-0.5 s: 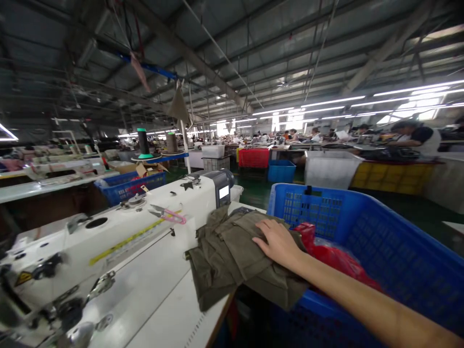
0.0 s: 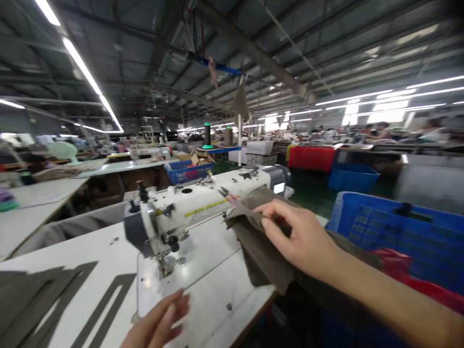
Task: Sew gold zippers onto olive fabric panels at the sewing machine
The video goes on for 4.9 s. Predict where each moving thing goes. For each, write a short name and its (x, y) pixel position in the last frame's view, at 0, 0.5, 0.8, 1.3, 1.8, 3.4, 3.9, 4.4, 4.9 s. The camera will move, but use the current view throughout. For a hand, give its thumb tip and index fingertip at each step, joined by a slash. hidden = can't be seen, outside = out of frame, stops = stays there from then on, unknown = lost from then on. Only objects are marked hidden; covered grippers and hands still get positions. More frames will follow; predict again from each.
olive fabric panel with gold zipper: (286, 253) outside outside (202, 337) (208, 307) (203, 313) (202, 311) (202, 317) (204, 318)
slotted olive zipper facing strip: (107, 311) (107, 311) (107, 311) (107, 311) (107, 311) outside (80, 345) (118, 339) (149, 334)
right hand: (267, 216)/(268, 224) outside (210, 301)/(219, 296) (208, 273)/(214, 274) (210, 259)/(212, 253) (182, 315)/(168, 301) (179, 314)/(166, 296) stops

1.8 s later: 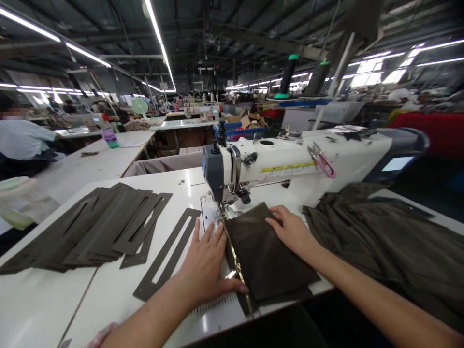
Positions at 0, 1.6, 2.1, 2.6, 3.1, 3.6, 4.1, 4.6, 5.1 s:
olive fabric panel with gold zipper: (267, 255) (265, 259) (263, 257) (263, 261) (265, 262) (267, 253) (262, 239) (263, 243) (265, 249)
slotted olive zipper facing strip: (169, 253) (175, 237) (194, 249) (212, 261) (231, 273) (234, 266) (220, 246) (225, 251) (232, 258)
left hand: (250, 289)/(231, 230) (206, 308)/(198, 231) unknown
right hand: (268, 217)/(269, 212) (244, 252)/(230, 237) (241, 250)/(228, 233) (241, 250)/(228, 230) (241, 251)/(226, 231) (238, 250)/(226, 227) (230, 245)/(224, 222) (236, 250)/(230, 224) (240, 252)/(224, 230)

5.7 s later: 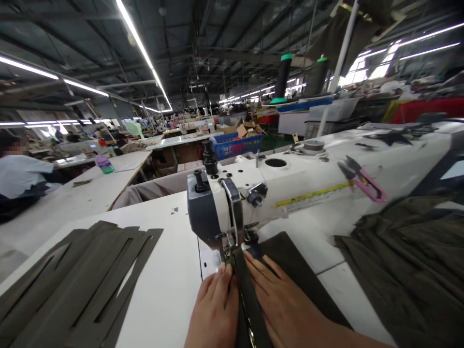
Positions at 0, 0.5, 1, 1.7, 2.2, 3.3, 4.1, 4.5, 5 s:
olive fabric panel with gold zipper: (289, 292) (293, 298) (283, 299) (292, 300) (294, 300) (271, 265) (268, 256) (267, 262) (266, 264)
slotted olive zipper facing strip: (246, 304) (249, 311) (249, 320) (246, 312) (251, 307) (239, 268) (233, 259) (237, 273) (240, 271)
left hand: (232, 297)/(241, 280) (233, 299)/(241, 278) (236, 291)/(246, 278) (228, 286)/(240, 273) (234, 313)/(245, 297) (226, 274)/(236, 265) (219, 281)/(232, 274) (218, 294)/(229, 277) (251, 320)/(253, 308)
right hand: (256, 306)/(231, 276) (256, 307)/(233, 276) (252, 302)/(230, 273) outside outside (249, 307)/(243, 311) (250, 289)/(241, 292) (241, 261)/(236, 265) (245, 259)/(242, 265)

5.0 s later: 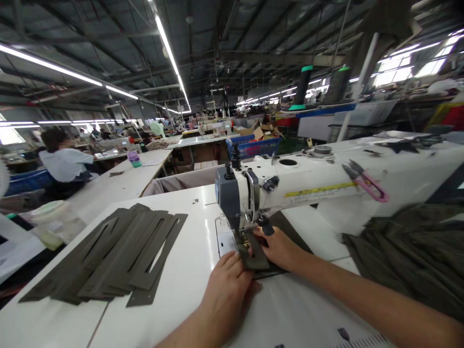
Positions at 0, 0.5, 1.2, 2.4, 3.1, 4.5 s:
olive fabric panel with gold zipper: (274, 246) (279, 243) (279, 244) (280, 244) (279, 242) (273, 231)
slotted olive zipper facing strip: (252, 249) (252, 248) (253, 249) (254, 251) (254, 249) (247, 239)
left hand: (259, 282)/(261, 275) (263, 278)/(262, 282) (263, 282)/(261, 283) (249, 279)/(257, 275) (252, 268)/(255, 267) (243, 246)/(245, 252)
right hand: (256, 242)/(253, 246) (254, 233)/(254, 235) (254, 230)/(256, 231) (268, 284)/(258, 281) (271, 269)/(263, 270) (254, 242)/(247, 244)

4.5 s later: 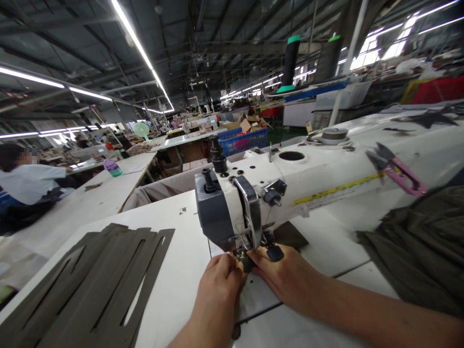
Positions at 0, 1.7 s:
olive fabric panel with gold zipper: (277, 244) (312, 302)
slotted olive zipper facing strip: (246, 258) (282, 254)
left hand: (243, 271)/(246, 276) (251, 299)/(258, 287)
right hand: (256, 262)/(248, 264) outside/(294, 326)

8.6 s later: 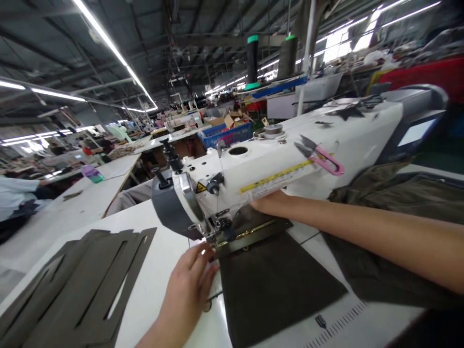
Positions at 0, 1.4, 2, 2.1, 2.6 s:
left hand: (216, 267)/(222, 260) (207, 254)/(214, 256) (209, 262)/(219, 257) (209, 261)/(218, 258) (211, 257)/(218, 255)
right hand: (244, 201)/(243, 203) (222, 269)/(221, 259) (228, 258)/(218, 246) (228, 258)/(218, 248) (227, 254)/(219, 250)

